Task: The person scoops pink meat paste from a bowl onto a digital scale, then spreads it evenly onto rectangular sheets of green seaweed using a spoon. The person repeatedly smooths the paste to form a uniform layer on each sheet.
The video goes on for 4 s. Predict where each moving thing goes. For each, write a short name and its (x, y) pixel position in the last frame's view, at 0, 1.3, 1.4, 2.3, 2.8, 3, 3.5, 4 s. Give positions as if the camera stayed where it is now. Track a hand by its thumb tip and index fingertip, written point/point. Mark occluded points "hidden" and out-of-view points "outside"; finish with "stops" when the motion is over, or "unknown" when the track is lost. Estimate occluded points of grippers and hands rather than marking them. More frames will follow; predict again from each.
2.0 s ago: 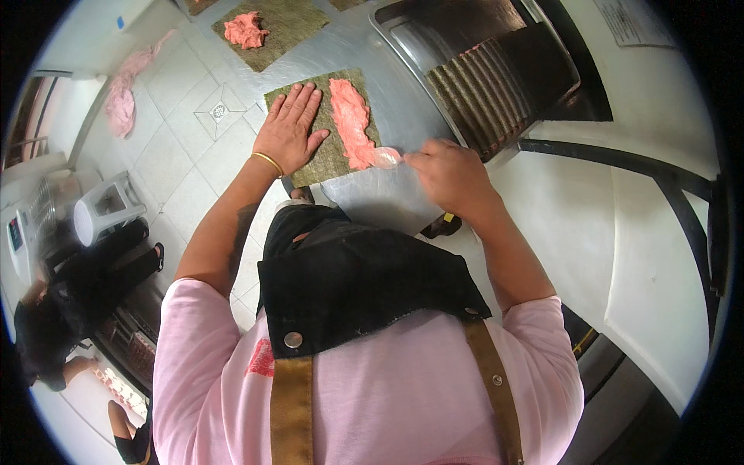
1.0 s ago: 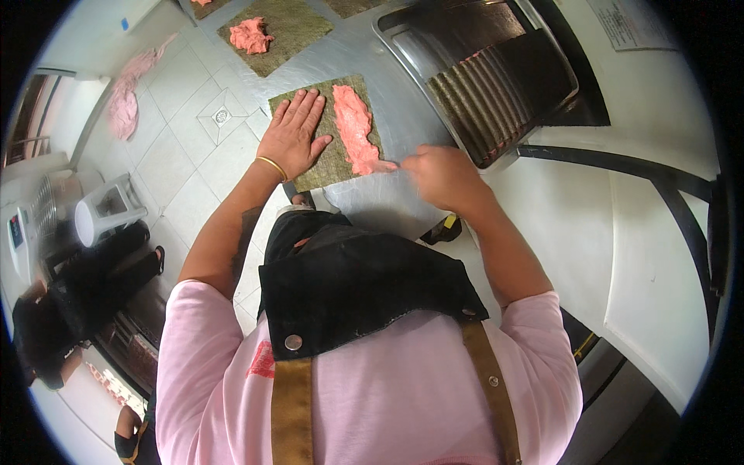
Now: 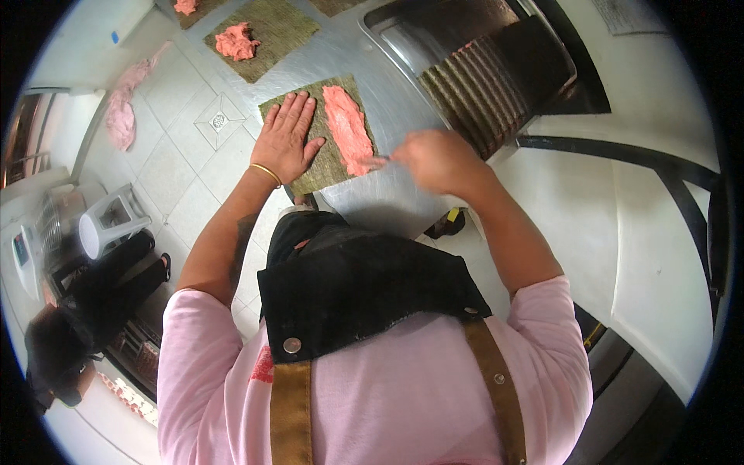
metal spoon: (381, 162) (359, 129) (355, 111) (347, 86) (344, 82) (347, 98) (364, 93) (346, 75)
right hand: (410, 158)/(401, 160) (392, 133)/(379, 129) (389, 116)/(374, 110) (380, 87)/(366, 82) (376, 84)/(369, 81) (383, 101)/(369, 96) (399, 85)/(389, 85) (381, 68)/(365, 65)

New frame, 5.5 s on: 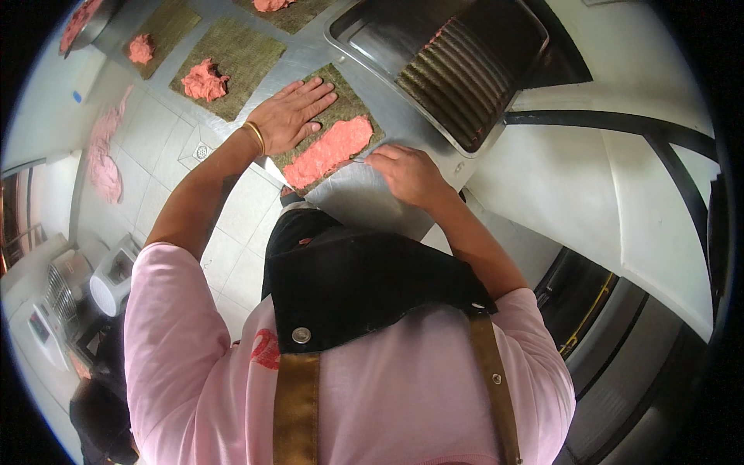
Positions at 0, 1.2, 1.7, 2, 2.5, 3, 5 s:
metal spoon: (358, 160) (396, 130) (373, 158) (352, 156) (337, 128) (399, 138) (354, 114)
seaweed sheet with pink meat paste: (317, 128) (321, 128) (323, 141) (333, 151) (333, 150) (315, 141) (304, 141)
left hand: (318, 123)/(333, 92) (315, 124)/(313, 89) (307, 163)/(313, 124) (326, 191)/(318, 148) (319, 194)/(322, 152) (301, 153)/(296, 120) (310, 131)/(309, 97)
right hand: (384, 168)/(369, 161) (421, 160)/(412, 143) (381, 191)/(382, 164) (355, 203)/(357, 172) (344, 167)/(345, 139) (418, 177)/(413, 151) (384, 118)/(373, 112)

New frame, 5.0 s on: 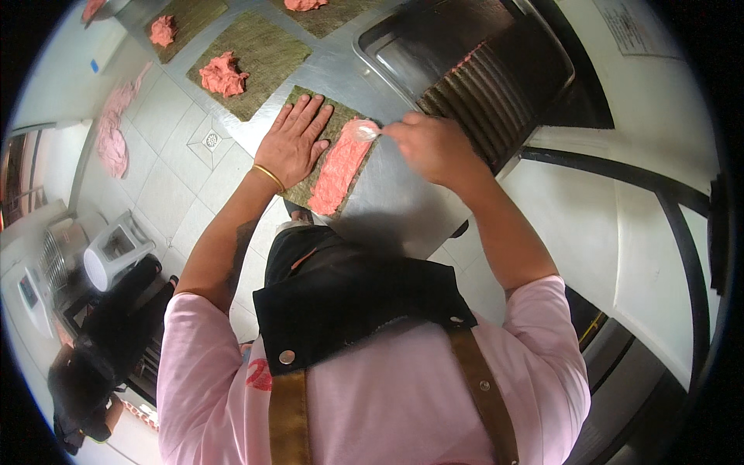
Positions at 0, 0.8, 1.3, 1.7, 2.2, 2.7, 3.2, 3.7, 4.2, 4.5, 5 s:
metal spoon: (373, 131) (390, 145) (408, 151) (412, 142) (383, 153) (386, 160) (408, 143) (398, 150) (402, 168) (373, 176) (372, 164)
right hand: (403, 140)/(392, 132) (419, 154)/(408, 149) (433, 162)/(427, 160) (436, 153)/(429, 146) (416, 177)/(401, 160) (413, 183)/(400, 167) (431, 168)/(420, 153) (425, 161)/(415, 153) (431, 185)/(424, 179) (403, 191)/(390, 179) (404, 182)/(390, 168)

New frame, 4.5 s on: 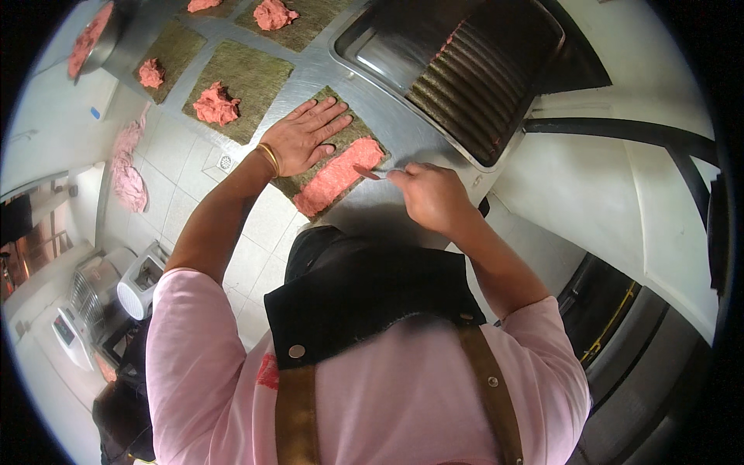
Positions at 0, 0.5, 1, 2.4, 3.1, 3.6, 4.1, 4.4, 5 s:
metal spoon: (374, 174) (373, 163) (370, 155) (341, 175) (366, 138) (327, 178) (317, 190) (314, 182) (323, 197)
seaweed sheet with pink meat paste: (324, 152) (324, 152) (324, 152) (320, 131) stops
left hand: (330, 146)/(348, 114) (333, 140)/(347, 109) (333, 136)/(347, 104) (320, 116)/(333, 89) stops
right hand: (406, 184)/(392, 174) (407, 176)/(391, 163) (397, 182)/(380, 166) (366, 178)/(364, 177) (383, 155)/(379, 149) (342, 194)/(342, 187) (333, 202)/(334, 196) (333, 197)/(334, 191) (339, 209)/(339, 201)

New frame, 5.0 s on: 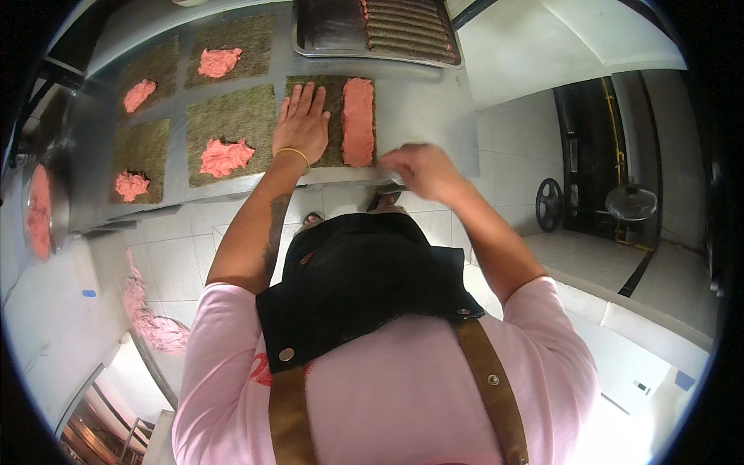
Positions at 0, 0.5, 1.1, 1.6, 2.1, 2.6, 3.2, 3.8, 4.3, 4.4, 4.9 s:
metal spoon: (372, 166) (365, 170) (366, 92) (363, 108) (370, 158) (374, 150) (372, 163) (380, 150) (374, 168) (375, 168) (368, 127)
right hand: (392, 165)/(386, 161) (390, 168)/(379, 166) (395, 101)/(378, 93) (391, 114)/(377, 106) (400, 156)/(389, 156) (403, 158)/(393, 153) (401, 161)/(391, 159) (412, 156)/(402, 154) (402, 167)/(392, 164) (404, 169)/(393, 165) (399, 131)/(384, 125)

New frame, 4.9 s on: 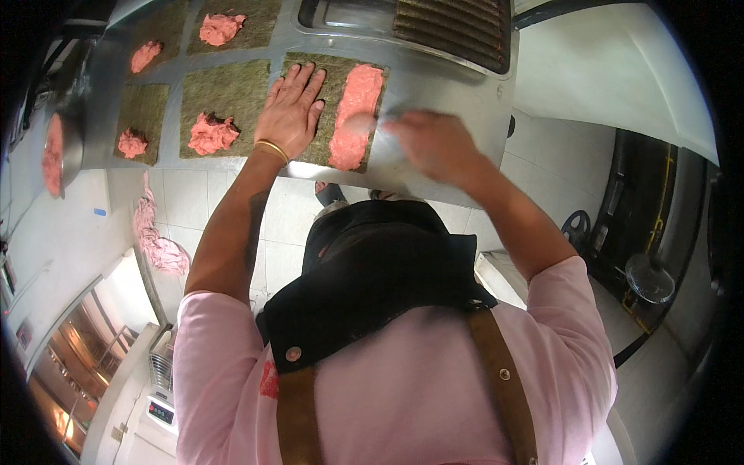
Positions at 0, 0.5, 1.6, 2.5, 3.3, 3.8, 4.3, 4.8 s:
metal spoon: (369, 123) (367, 119) (391, 94) (375, 108) (367, 119) (367, 133) (358, 173) (360, 149)
right hand: (404, 136)/(389, 124) (404, 129)/(383, 116) (423, 101)/(413, 96) (410, 115)/(397, 109) (396, 130)/(384, 122) (395, 144)/(385, 134) (386, 175)/(379, 172) (390, 157)/(378, 149)

